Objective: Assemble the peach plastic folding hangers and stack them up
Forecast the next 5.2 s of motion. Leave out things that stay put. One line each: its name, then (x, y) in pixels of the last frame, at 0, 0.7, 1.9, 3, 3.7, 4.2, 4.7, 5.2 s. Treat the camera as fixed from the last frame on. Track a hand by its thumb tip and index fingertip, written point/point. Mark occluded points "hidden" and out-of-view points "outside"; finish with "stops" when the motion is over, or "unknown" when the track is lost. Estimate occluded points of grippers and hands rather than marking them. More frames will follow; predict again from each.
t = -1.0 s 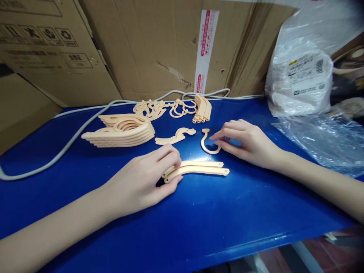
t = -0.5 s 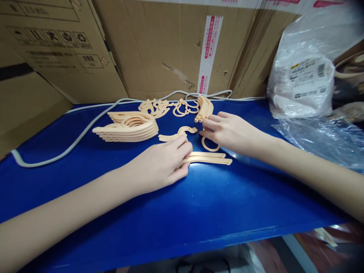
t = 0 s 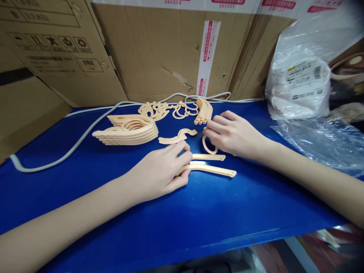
peach plastic hanger hook: (205, 145) (208, 113) (206, 122) (202, 125) (204, 124) (204, 124) (203, 127) (203, 128)
peach curved hanger arm: (205, 168) (190, 130) (177, 152) (185, 149) (185, 145) (186, 148) (187, 150) (189, 151)
left hand: (187, 166)/(185, 170) (164, 112)/(166, 121) (181, 154)/(176, 162) (186, 154)/(184, 151) (186, 152)/(183, 149) (188, 153)/(186, 154) (187, 155)/(183, 154) (189, 157)/(184, 154)
right hand: (209, 134)/(209, 137) (201, 125)/(206, 134) (199, 138)/(202, 134) (198, 138)/(193, 115) (198, 136)/(194, 116) (200, 137)/(193, 116) (199, 140)/(193, 118) (200, 140)/(190, 118)

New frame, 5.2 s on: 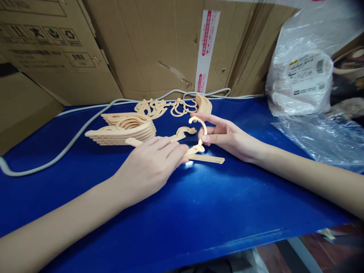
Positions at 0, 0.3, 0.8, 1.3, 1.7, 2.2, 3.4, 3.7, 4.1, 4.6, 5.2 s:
peach plastic hanger hook: (204, 126) (202, 126) (205, 126) (209, 123) (208, 125) (188, 120) (182, 128) (185, 130) (183, 128) stops
peach curved hanger arm: (189, 152) (190, 153) (191, 152) (191, 153) (191, 153) (178, 153) (155, 174) (154, 177) (154, 177) (155, 177) (158, 173)
peach curved hanger arm: (201, 158) (201, 158) (201, 158) (201, 158) (201, 158) (196, 157) (194, 152) (194, 154) (192, 156) (191, 158) (194, 157)
left hand: (189, 159)/(183, 155) (191, 161)/(186, 156) (190, 159)/(183, 154) (190, 161)/(181, 155) (190, 160)/(181, 156) (188, 155)/(188, 150) (181, 146)/(185, 145) (185, 149)/(187, 150) (185, 151)/(182, 152) (187, 153)/(182, 152) (190, 153)/(185, 156)
right hand: (201, 139)/(189, 116) (201, 140)/(188, 116) (202, 140)/(192, 114) (202, 139)/(194, 114) (202, 139)/(193, 116) (192, 163)/(186, 146) (198, 157)/(190, 149) (198, 157)/(191, 148) (197, 162)/(190, 150) (197, 164)/(194, 154) (199, 164)/(195, 156)

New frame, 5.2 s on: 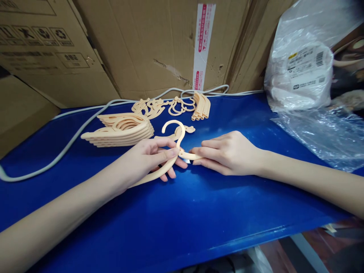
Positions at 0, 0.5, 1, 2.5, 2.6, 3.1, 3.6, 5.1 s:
peach plastic hanger hook: (181, 126) (185, 125) (191, 132) (195, 122) (197, 123) (201, 131) (200, 133) (198, 135)
peach curved hanger arm: (155, 174) (159, 170) hidden (197, 161) (197, 159) (202, 149) stops
peach curved hanger arm: (192, 156) (193, 154) (206, 152) (200, 113) (199, 114) (198, 123) (197, 124) (195, 130)
left hand: (188, 153)/(183, 156) (187, 153)/(190, 153) (185, 157)/(176, 176) (189, 167)/(182, 162) (187, 163)/(183, 159) (187, 162)/(184, 136) (181, 155)/(180, 133) (161, 150)/(173, 140)
right hand: (197, 163)/(194, 155) (197, 161)/(195, 157) (201, 167)/(198, 139) (209, 135)/(208, 137) (213, 134)/(208, 135) (215, 130)/(204, 135) (213, 130)/(203, 136) (209, 130)/(204, 132)

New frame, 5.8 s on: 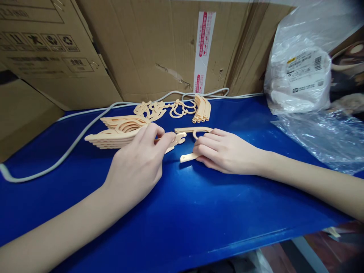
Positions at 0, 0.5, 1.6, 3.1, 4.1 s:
peach curved hanger arm: (198, 129) (203, 126) (202, 121) (200, 131) (201, 128)
peach notched hanger extension: (176, 139) (175, 140) (177, 153) (177, 158) (173, 162)
left hand: (161, 145)/(173, 139) (178, 145)/(173, 147) (176, 156)/(175, 167) (183, 162)/(166, 162) (179, 160)/(164, 166)
right hand: (196, 158)/(198, 156) (198, 162)/(194, 157) (196, 159)/(191, 152) (194, 163)/(189, 158) (195, 163)/(191, 156)

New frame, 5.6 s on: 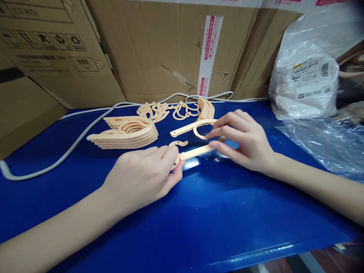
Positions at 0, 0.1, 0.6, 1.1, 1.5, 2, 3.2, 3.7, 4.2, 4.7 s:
peach plastic hanger hook: (196, 131) (195, 133) (194, 137) (195, 127) (196, 128) (196, 128) (192, 153) (196, 176) (195, 172) (193, 168)
peach curved hanger arm: (200, 151) (201, 149) (212, 175) (205, 183) (204, 183) (200, 182) (202, 166) (201, 183) (203, 191) (183, 192)
peach curved hanger arm: (197, 124) (196, 126) (198, 130) (201, 123) (201, 122) (202, 124) (199, 143) (197, 155) (207, 165) (207, 178)
peach notched hanger extension: (176, 161) (175, 161) (188, 193) (184, 198) (192, 178) (189, 181) hidden hidden hidden (190, 161)
peach notched hanger extension: (172, 144) (172, 144) (172, 144) (172, 144) (172, 144) (172, 144) (172, 144) (172, 144) (171, 147) (221, 124)
left hand: (179, 158)/(168, 165) (178, 157)/(167, 165) (181, 191)/(175, 195) (183, 185)/(187, 185) (187, 175)/(199, 170) (183, 171)/(188, 174) (187, 165)/(190, 164) (189, 186)/(192, 178) (186, 191)/(196, 189) (187, 167)/(188, 159)
right hand: (209, 144)/(207, 140) (215, 133)/(210, 134) (208, 137)/(208, 143) (208, 138)/(204, 140) (209, 138)/(204, 140) (208, 140)/(204, 142) (212, 149)/(201, 151) (207, 156)/(202, 159) (187, 143)/(185, 142) (235, 106)/(233, 108)

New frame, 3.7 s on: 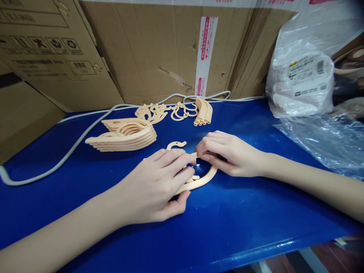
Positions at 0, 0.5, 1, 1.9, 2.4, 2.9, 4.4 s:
peach plastic hanger hook: (193, 177) (192, 173) (190, 169) (180, 163) hidden hidden hidden
peach curved hanger arm: (197, 184) (199, 191) (180, 193) (177, 148) (181, 142) stops
peach curved hanger arm: (194, 155) (203, 166) (203, 178) (183, 179) (183, 181) (188, 166) (193, 165)
peach notched hanger extension: hidden hidden (186, 162) (181, 153) hidden hidden (185, 145)
peach notched hanger extension: (169, 146) (168, 149) (216, 126) (221, 164) (222, 149) (223, 152) (213, 158)
left hand: (186, 186)/(189, 179) (183, 192)/(193, 190) (184, 168)/(185, 160) (171, 154)/(172, 157) (190, 177)/(188, 165) (190, 169)/(185, 172) (190, 171)/(191, 168)
right hand: (204, 156)/(198, 160) (184, 144)/(182, 143) (229, 107)/(228, 109) (218, 159)/(201, 166) (209, 161)/(205, 149) (217, 148)/(201, 146) (207, 165)/(198, 163)

